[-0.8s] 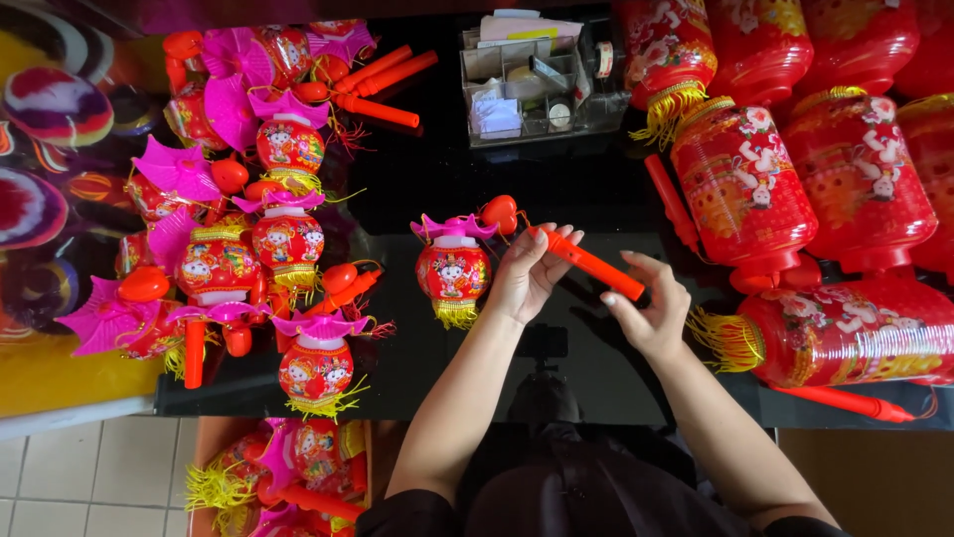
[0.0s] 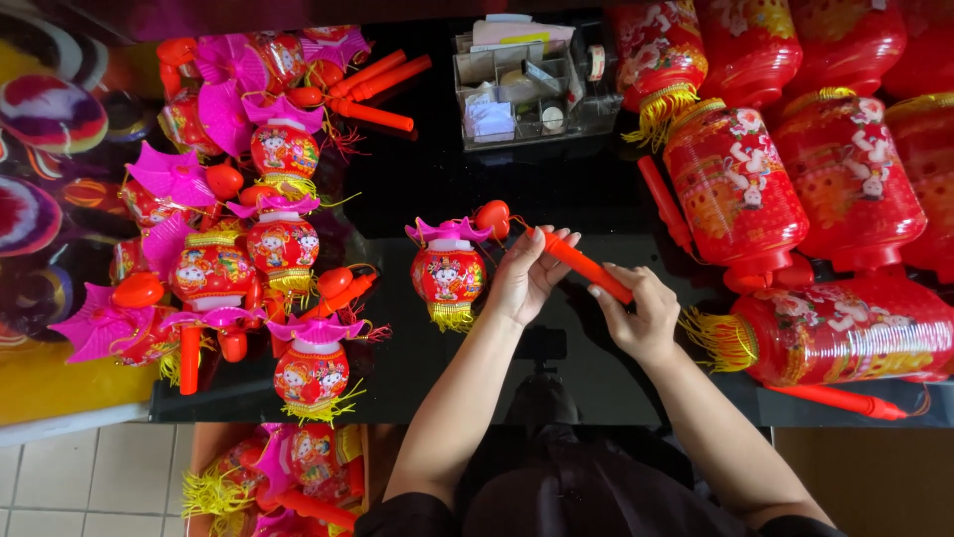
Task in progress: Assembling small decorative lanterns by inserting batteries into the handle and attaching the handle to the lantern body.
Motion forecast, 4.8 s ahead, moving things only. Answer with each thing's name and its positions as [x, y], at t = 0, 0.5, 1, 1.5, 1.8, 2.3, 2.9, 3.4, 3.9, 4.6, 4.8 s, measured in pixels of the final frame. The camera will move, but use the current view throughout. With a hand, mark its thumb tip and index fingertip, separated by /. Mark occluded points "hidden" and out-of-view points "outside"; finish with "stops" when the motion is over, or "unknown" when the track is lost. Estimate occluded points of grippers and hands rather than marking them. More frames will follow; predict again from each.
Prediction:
red plastic handle tube: [590, 270] [589, 275] [585, 271] [542, 325] [558, 254] [604, 225] [571, 239] [578, 231] [584, 276] [573, 278] [572, 279]
blue and silver battery: hidden hidden hidden [527, 260] [534, 273] [543, 265] [557, 245] [562, 233] [571, 236] stops
blue and silver battery: hidden hidden hidden hidden hidden [531, 264] hidden hidden [545, 225] stops
left hand: [539, 232]/[550, 228] [540, 231]/[555, 229] [525, 226]/[543, 224] [514, 220]/[535, 226] [534, 223]/[556, 236] [522, 218]/[544, 225] [512, 223]/[533, 225] [531, 221]/[542, 216] stops
right hand: [592, 285]/[605, 270] [592, 292]/[603, 275] [591, 288]/[603, 273] [555, 353]/[543, 341] [556, 240]/[572, 231] [596, 215]/[600, 219] [552, 263]/[564, 235] [561, 240]/[575, 212] [566, 283]/[570, 264] [569, 283]/[575, 271] [568, 280]/[574, 271]

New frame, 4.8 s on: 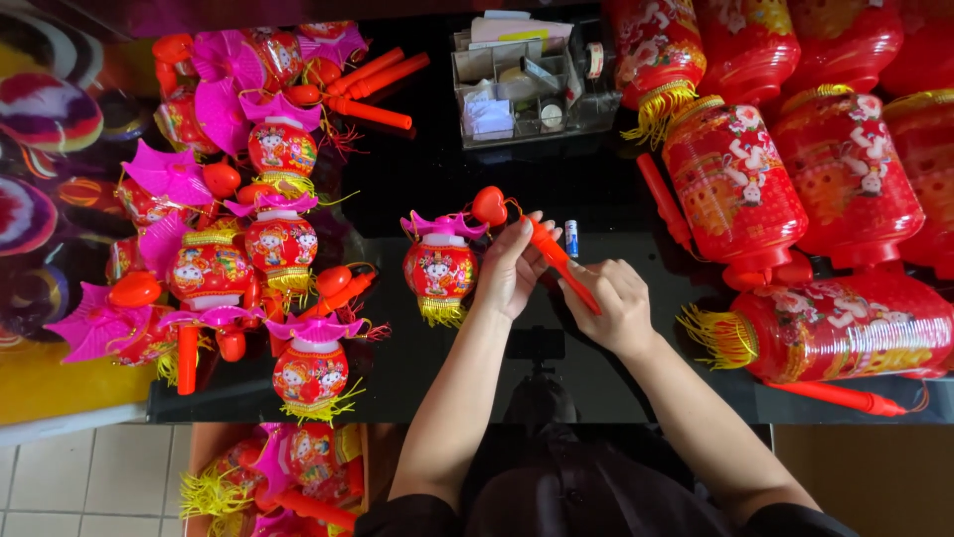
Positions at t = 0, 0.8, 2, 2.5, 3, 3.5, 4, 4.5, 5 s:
small red lantern with pink top and yellow tassel: [440, 270] [440, 270] [440, 270] [440, 270] [440, 270] [440, 270] [440, 270] [440, 271] [465, 270]
red plastic handle tube: [571, 277] [579, 274] [572, 262] [574, 268] [577, 266] [578, 268] [579, 273] [581, 272] [598, 284]
red handle cap on a cord: [535, 230] [538, 234] [531, 229] [532, 229] [535, 231] [538, 235] [540, 238] [542, 240] [559, 256]
left hand: [530, 224]/[538, 213] [535, 231]/[544, 220] [538, 233]/[539, 212] [538, 233]/[537, 213] [543, 238]/[542, 215] [547, 244]/[546, 220] [551, 249]/[549, 223] [556, 250]/[552, 223] [509, 342]/[504, 328]
right hand: [566, 278]/[573, 269] [569, 278]/[581, 268] [575, 268]/[583, 272] [558, 276]/[582, 260] [567, 271]/[585, 262] [572, 272]/[582, 267] [572, 275]/[578, 269] [570, 274]/[580, 260] [592, 292]/[591, 268]

